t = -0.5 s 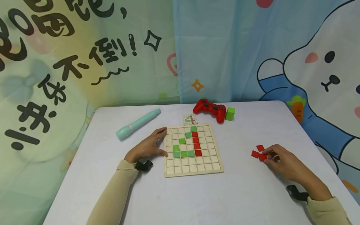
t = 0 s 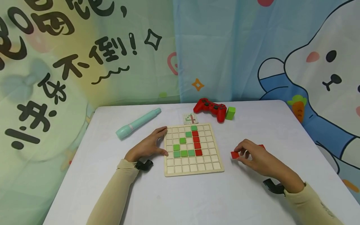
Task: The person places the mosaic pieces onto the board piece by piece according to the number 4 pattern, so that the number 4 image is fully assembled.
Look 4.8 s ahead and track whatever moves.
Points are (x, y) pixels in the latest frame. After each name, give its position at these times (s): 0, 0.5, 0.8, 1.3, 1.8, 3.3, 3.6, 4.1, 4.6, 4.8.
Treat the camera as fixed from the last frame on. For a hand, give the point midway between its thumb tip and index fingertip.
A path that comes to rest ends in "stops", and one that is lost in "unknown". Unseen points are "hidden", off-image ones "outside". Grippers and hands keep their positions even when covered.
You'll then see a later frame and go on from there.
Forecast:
red square mosaic tile: (235, 155) (207, 158) (204, 159) (200, 160) stops
red square mosaic tile: (262, 146) (262, 146) (262, 146) (262, 146) (262, 146) (262, 146) (262, 149) (256, 147) (224, 154) (213, 159)
right hand: (239, 155) (211, 157) (207, 159) (204, 160) (205, 158) (265, 148) (265, 150) (260, 148) (229, 155) (218, 160)

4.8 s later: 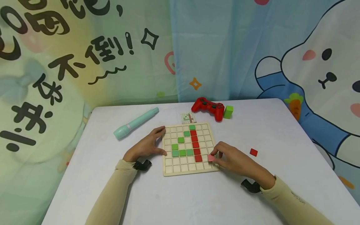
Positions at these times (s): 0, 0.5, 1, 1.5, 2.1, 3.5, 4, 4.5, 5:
red square mosaic tile: (212, 158) (201, 163) (200, 166) stops
red square mosaic tile: (254, 153) (254, 153) (254, 153) (254, 153) (254, 153) (253, 150) (229, 146) (207, 151) (204, 150)
right hand: (216, 158) (206, 163) (206, 166) (208, 161) (259, 144) (257, 151) (234, 147) (212, 151) (208, 150)

